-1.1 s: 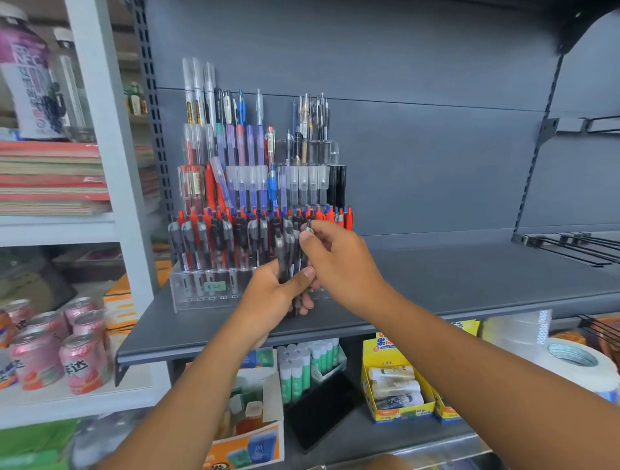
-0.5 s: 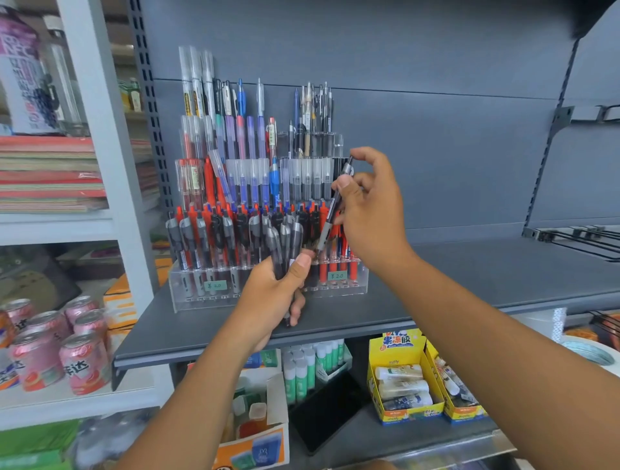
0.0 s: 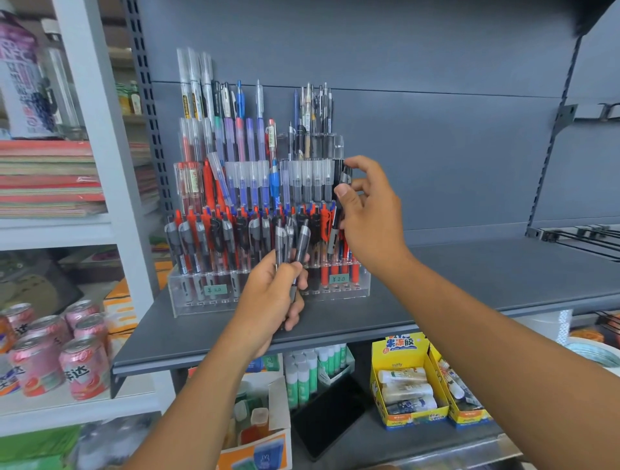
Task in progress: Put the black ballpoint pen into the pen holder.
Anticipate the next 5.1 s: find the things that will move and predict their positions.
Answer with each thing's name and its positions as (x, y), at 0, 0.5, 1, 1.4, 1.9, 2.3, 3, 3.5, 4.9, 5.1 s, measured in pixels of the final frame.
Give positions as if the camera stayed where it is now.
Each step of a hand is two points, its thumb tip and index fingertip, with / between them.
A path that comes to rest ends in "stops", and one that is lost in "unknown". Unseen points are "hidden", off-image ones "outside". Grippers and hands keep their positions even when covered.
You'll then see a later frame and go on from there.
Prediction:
black ballpoint pen: (337, 215) (330, 237) (328, 250) hidden hidden hidden hidden hidden hidden hidden
black ballpoint pen: (299, 258) (302, 253) (305, 253) (302, 249) (329, 223) (352, 218) (337, 246) hidden (338, 244) (338, 244)
black ballpoint pen: (290, 252) (291, 252) (293, 252) (289, 249) (294, 249) (287, 247) (300, 250) (303, 247) (351, 226) (348, 241)
black ballpoint pen: (281, 258) (282, 265) (283, 265) (277, 263) (282, 263) (274, 251) (282, 257) (283, 255) (297, 246) (297, 246)
left hand: (296, 264)/(301, 268) (303, 256)/(307, 271) (306, 254)/(309, 268) (300, 255)/(304, 257) (303, 254)/(310, 257) (283, 261)/(283, 248) (300, 254)/(301, 248) (297, 256)/(303, 261) (291, 257)/(306, 266) (291, 257)/(306, 266)
right hand: (344, 183)/(345, 161) (333, 201)/(330, 181) (326, 222)/(322, 204) (310, 227)/(304, 221) (337, 192)/(345, 167) (356, 187)/(359, 159) (338, 216)/(333, 203) (317, 222)/(312, 219) (354, 202)/(349, 174) (350, 215)/(343, 193)

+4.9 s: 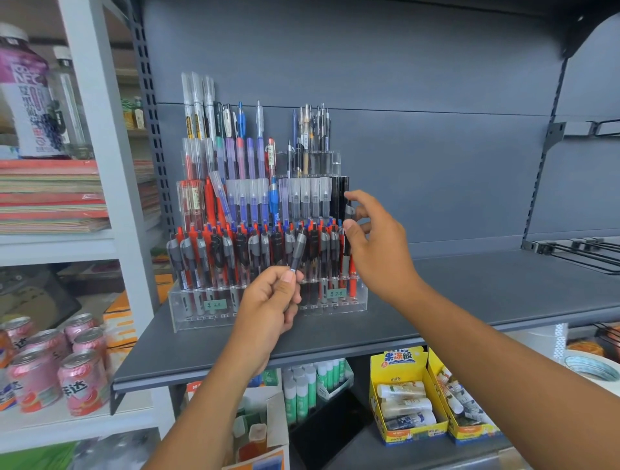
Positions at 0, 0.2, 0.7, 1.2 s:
black ballpoint pen: (348, 242) (345, 256) (345, 259) (345, 263)
black ballpoint pen: (295, 262) (295, 262) (300, 267) (340, 223)
left hand: (289, 273)/(304, 282) (290, 273)/(304, 281) (295, 275)/(309, 280) (311, 284)/(307, 285)
right hand: (350, 219)/(345, 192) (347, 231)/(340, 210) (301, 247)/(301, 252) (342, 198)/(345, 174)

